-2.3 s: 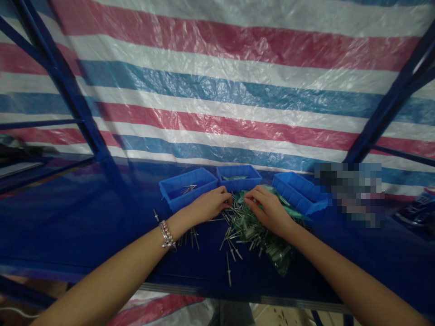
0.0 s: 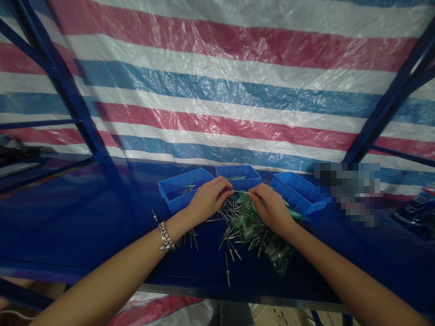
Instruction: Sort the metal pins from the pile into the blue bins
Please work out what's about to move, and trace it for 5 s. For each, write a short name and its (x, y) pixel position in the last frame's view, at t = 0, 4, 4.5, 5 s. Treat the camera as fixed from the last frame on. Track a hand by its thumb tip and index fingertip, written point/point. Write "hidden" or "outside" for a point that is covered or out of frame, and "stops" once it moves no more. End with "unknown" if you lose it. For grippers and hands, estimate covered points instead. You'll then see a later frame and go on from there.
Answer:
silver metal pin: (241, 191) (241, 190) (241, 188) (189, 161)
left hand: (236, 193)/(235, 186) (237, 194)/(236, 187) (236, 191)/(234, 186) (196, 158)/(192, 158)

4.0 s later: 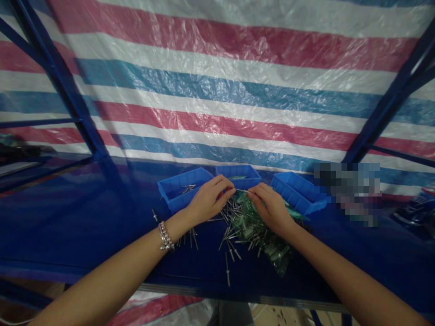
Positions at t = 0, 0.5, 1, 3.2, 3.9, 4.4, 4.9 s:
silver metal pin: (241, 190) (241, 188) (189, 160) hidden hidden hidden hidden
left hand: (237, 193)/(236, 187) (236, 191)/(234, 186) (196, 158)/(192, 158) (232, 202)/(232, 194) (239, 203)/(239, 196) (237, 196)/(236, 189) (236, 194)/(235, 188)

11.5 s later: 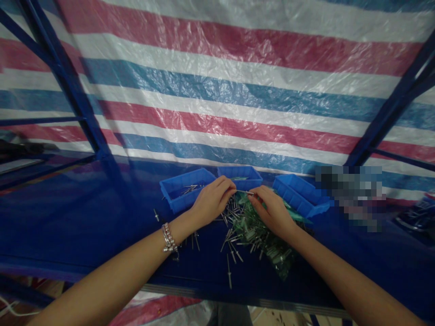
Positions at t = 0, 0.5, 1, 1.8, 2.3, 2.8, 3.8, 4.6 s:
silver metal pin: (245, 192) (245, 192) (228, 176) hidden hidden hidden hidden hidden
left hand: (239, 193)/(238, 186) (240, 194)/(239, 187) (224, 175)/(221, 171) (212, 176)/(209, 169) (232, 215)/(233, 206) (235, 212)/(235, 205) (238, 197)/(236, 192) (239, 198)/(238, 192)

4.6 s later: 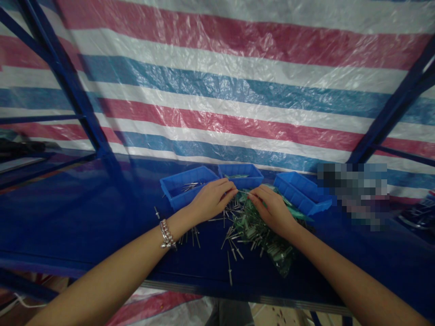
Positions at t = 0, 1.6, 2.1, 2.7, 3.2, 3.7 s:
silver metal pin: (243, 192) (243, 193) (230, 169) hidden hidden hidden
left hand: (239, 196)/(238, 189) (239, 198)/(237, 192) (224, 175)/(220, 171) (202, 164)/(197, 161) (232, 192)/(231, 185) (236, 210)/(236, 202)

